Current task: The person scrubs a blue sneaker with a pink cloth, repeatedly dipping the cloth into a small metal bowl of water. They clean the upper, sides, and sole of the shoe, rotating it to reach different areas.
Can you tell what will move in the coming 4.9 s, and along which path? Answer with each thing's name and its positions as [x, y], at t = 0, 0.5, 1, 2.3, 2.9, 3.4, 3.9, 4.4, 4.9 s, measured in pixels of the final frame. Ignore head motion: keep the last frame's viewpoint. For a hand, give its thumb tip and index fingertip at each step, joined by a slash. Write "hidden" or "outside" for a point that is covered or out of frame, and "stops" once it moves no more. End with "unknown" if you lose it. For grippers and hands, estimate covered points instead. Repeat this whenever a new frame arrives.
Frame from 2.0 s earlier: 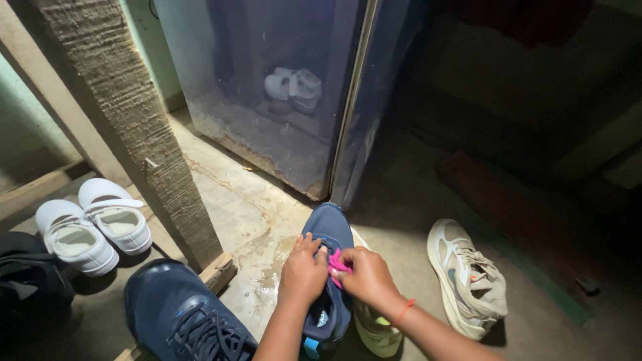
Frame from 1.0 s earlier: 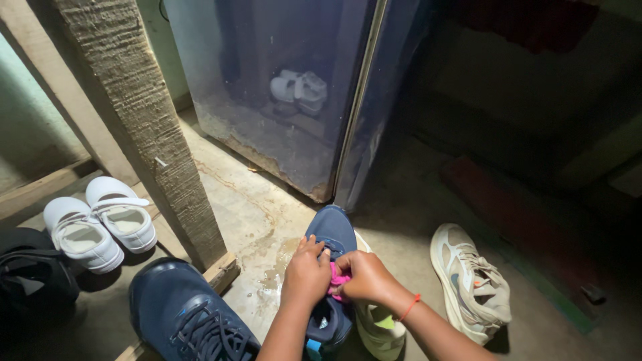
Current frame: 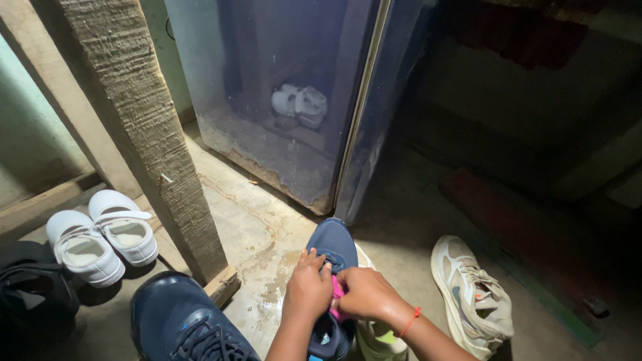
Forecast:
pink cloth: [337, 293] [339, 306] [339, 280] [340, 261] [342, 250] [343, 256] [342, 260] [333, 250] [331, 247]
right hand: [336, 307]/[342, 299] [337, 312]/[348, 304] [341, 292]/[348, 283] [349, 267]/[347, 258] [351, 259]/[347, 251] [348, 266]/[350, 254] [351, 269]/[349, 258] [338, 261]/[339, 256] [335, 258]/[335, 248]

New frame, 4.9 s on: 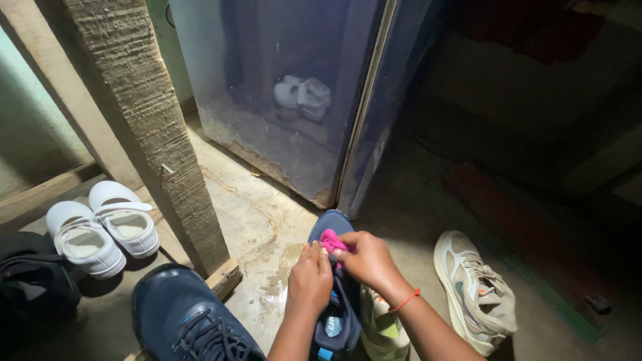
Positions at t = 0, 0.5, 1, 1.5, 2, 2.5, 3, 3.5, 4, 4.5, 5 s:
pink cloth: [332, 242] [333, 254] [327, 250] [328, 252] [332, 259] [350, 235] [343, 215] [356, 239] [355, 245] [338, 215] [334, 227]
left hand: [323, 250]/[321, 244] [319, 250]/[316, 241] [319, 249]/[308, 229] [319, 248]/[308, 229] [321, 249]/[312, 230] [336, 257]/[314, 235] [325, 261]/[314, 239] stops
right hand: [336, 253]/[337, 243] [335, 266]/[336, 263] [330, 262]/[332, 253] [333, 260]/[334, 255] [343, 270]/[338, 267] [366, 239]/[361, 231] [352, 217]/[351, 207] [366, 250]/[366, 242] [356, 251]/[363, 250] [340, 219]/[342, 207] [350, 233]/[340, 226]

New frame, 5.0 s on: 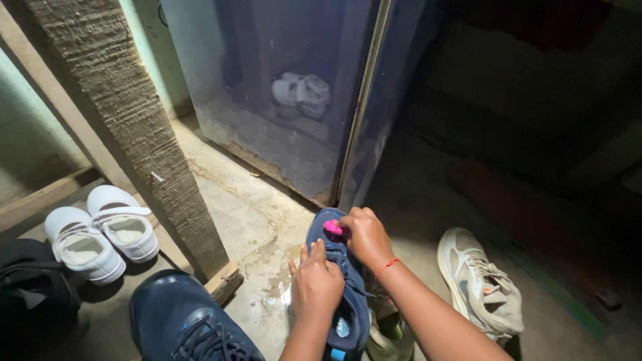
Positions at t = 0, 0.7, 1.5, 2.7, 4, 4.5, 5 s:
pink cloth: [334, 228] [346, 260] [347, 256] [345, 251] [343, 257] [339, 245] [342, 258]
right hand: [351, 233]/[341, 226] [357, 269]/[354, 260] [359, 260]/[356, 253] [359, 257]/[355, 250] [356, 266]/[352, 256] [355, 255]/[349, 244] [354, 271]/[350, 262]

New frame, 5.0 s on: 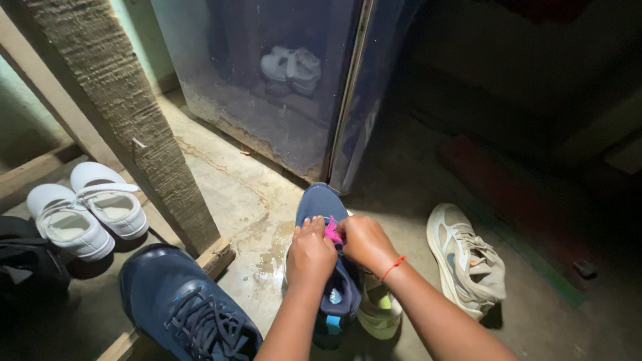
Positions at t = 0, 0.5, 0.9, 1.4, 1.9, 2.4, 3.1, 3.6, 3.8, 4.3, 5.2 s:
pink cloth: [332, 232] [331, 221] [341, 244] [348, 225] [364, 250] [358, 227] [357, 257] [358, 256] [358, 233] [346, 220] [335, 211]
left hand: [323, 236]/[321, 218] [322, 236]/[320, 218] [322, 234]/[313, 212] [338, 245]/[296, 241] [331, 234]/[318, 234] [333, 242]/[343, 229] [344, 224]/[347, 229] [323, 225]/[330, 214] [325, 231]/[321, 216] [346, 243]/[323, 231] [304, 225]/[307, 229]
right hand: [344, 244]/[340, 235] [342, 226]/[339, 218] [350, 254]/[344, 247] [349, 233]/[353, 237] [366, 255]/[372, 260] [354, 239]/[356, 229] [346, 272]/[363, 274] [345, 266]/[364, 273] [352, 237]/[353, 239] [352, 233]/[342, 212] [346, 220]/[339, 200]

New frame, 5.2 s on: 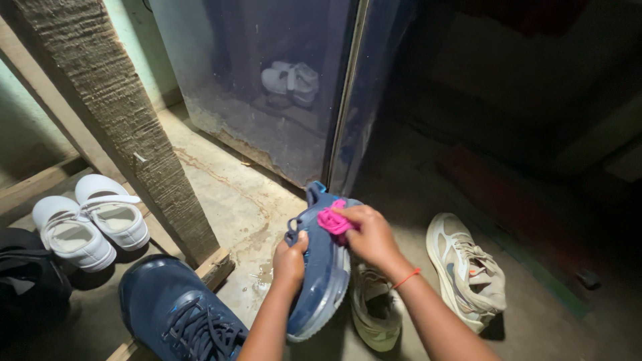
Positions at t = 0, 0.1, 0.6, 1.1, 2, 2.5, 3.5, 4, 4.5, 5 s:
navy blue sneaker: [321, 261] [315, 261] [337, 257] [335, 265] [323, 266] [327, 259] [313, 274] [311, 272] [317, 275] [322, 273]
pink cloth: [334, 220] [317, 222] [332, 210] [328, 218] [323, 237] [319, 224] [299, 249] [297, 243] [304, 232] [306, 232]
left hand: [304, 234]/[307, 237] [295, 236]/[291, 235] [321, 236]/[301, 231] [311, 237]/[313, 231] [308, 235]/[285, 232] [302, 225]/[293, 224] [290, 252]/[284, 245] [289, 252]/[284, 245] [295, 250]/[286, 245] [293, 240]/[295, 248]
right hand: [345, 228]/[338, 209] [322, 237]/[320, 218] [345, 215]/[335, 208] [337, 226]/[333, 214] [330, 250]/[331, 243] [331, 224]/[323, 218] [318, 252]/[308, 244] [313, 247]/[305, 238] [315, 236]/[308, 224] [323, 234]/[315, 228]

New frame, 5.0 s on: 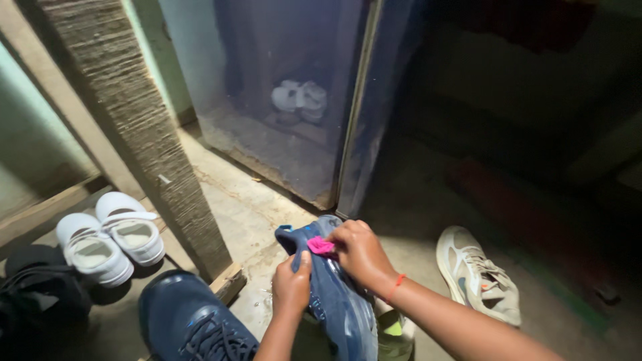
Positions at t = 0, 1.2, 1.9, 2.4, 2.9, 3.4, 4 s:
pink cloth: [321, 246] [308, 253] [298, 269] [311, 241] [320, 240] [325, 243] [320, 240]
left hand: [307, 253]/[309, 261] [287, 241]/[306, 256] [276, 242]/[314, 252] [322, 244]/[296, 233] [322, 261]/[305, 236] stops
right hand: [338, 247]/[329, 241] [319, 252]/[312, 240] [310, 282]/[305, 275] [322, 249]/[313, 228] [335, 239]/[323, 235] [346, 247]/[330, 242] [336, 236]/[326, 232]

